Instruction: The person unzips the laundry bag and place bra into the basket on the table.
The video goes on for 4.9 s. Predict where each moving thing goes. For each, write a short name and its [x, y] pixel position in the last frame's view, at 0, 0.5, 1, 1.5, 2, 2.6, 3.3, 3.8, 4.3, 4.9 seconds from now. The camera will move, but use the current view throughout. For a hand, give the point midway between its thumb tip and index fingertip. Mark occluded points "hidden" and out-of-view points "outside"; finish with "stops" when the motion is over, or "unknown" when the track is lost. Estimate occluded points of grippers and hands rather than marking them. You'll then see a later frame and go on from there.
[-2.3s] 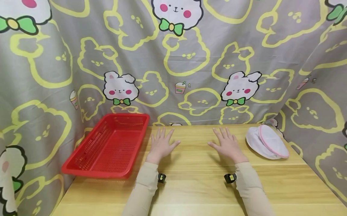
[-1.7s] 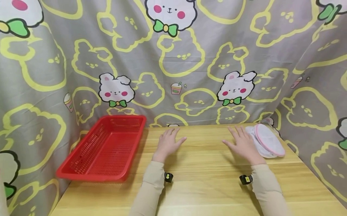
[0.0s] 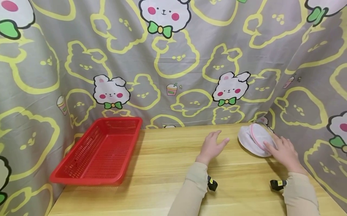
white mesh laundry bag with pink zipper: [256, 140] [256, 140] [259, 139] [259, 139] [258, 140] [256, 139] [251, 140] [246, 140] [240, 140] [230, 140]
left hand: [227, 134] [238, 135] [244, 135] [250, 137] [249, 137] [247, 139] [242, 141] [236, 141] [230, 141] [221, 142]
right hand: [272, 138] [283, 139] [283, 143] [281, 144] [278, 144] [273, 143] [266, 142] [259, 141] [252, 140] [244, 140]

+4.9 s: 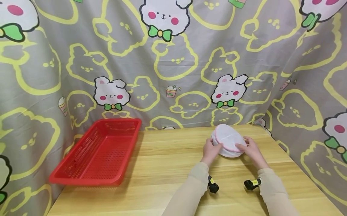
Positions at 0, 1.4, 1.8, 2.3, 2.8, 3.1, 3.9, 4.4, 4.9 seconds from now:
white mesh laundry bag with pink zipper: [228, 141] [205, 140] [199, 141] [191, 142] [184, 144] [182, 145] stops
left hand: [220, 143] [195, 143] [188, 144] [180, 146] [173, 148] [171, 149] [169, 148] [165, 146] [166, 143]
right hand: [242, 141] [217, 141] [212, 140] [207, 138] [202, 139] [200, 140] [199, 144] [200, 145] [200, 148]

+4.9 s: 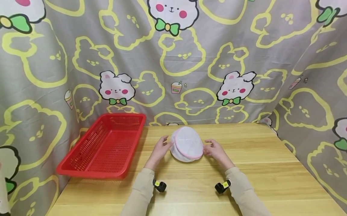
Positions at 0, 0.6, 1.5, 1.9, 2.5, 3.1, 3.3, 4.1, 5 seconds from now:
white mesh laundry bag with pink zipper: [187, 144] [187, 144] [192, 145] stops
left hand: [171, 139] [174, 140] [180, 148] [182, 150] [176, 145] [175, 136] [176, 134] [182, 130] [185, 130]

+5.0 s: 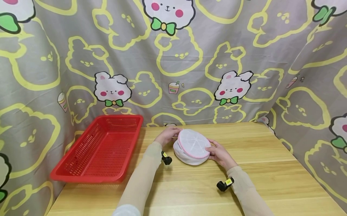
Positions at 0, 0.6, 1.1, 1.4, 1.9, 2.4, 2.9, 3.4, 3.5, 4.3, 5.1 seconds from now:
left hand: [183, 131] [183, 131] [182, 130] [182, 130] [181, 131] [181, 131] [179, 131] [178, 133] [177, 133] [176, 135] [175, 137]

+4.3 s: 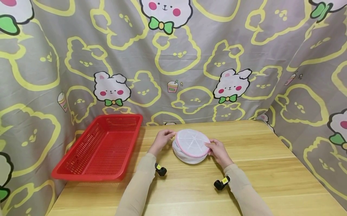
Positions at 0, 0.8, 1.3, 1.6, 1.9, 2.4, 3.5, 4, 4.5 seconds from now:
left hand: [175, 133] [174, 136] [174, 137] [174, 137] [174, 137] [174, 138] [175, 141] stops

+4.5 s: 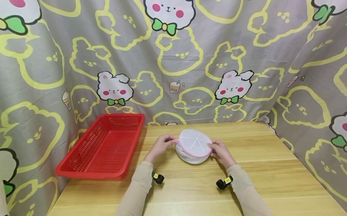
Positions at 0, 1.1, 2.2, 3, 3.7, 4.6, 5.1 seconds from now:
left hand: [177, 142] [175, 138] [177, 133] stops

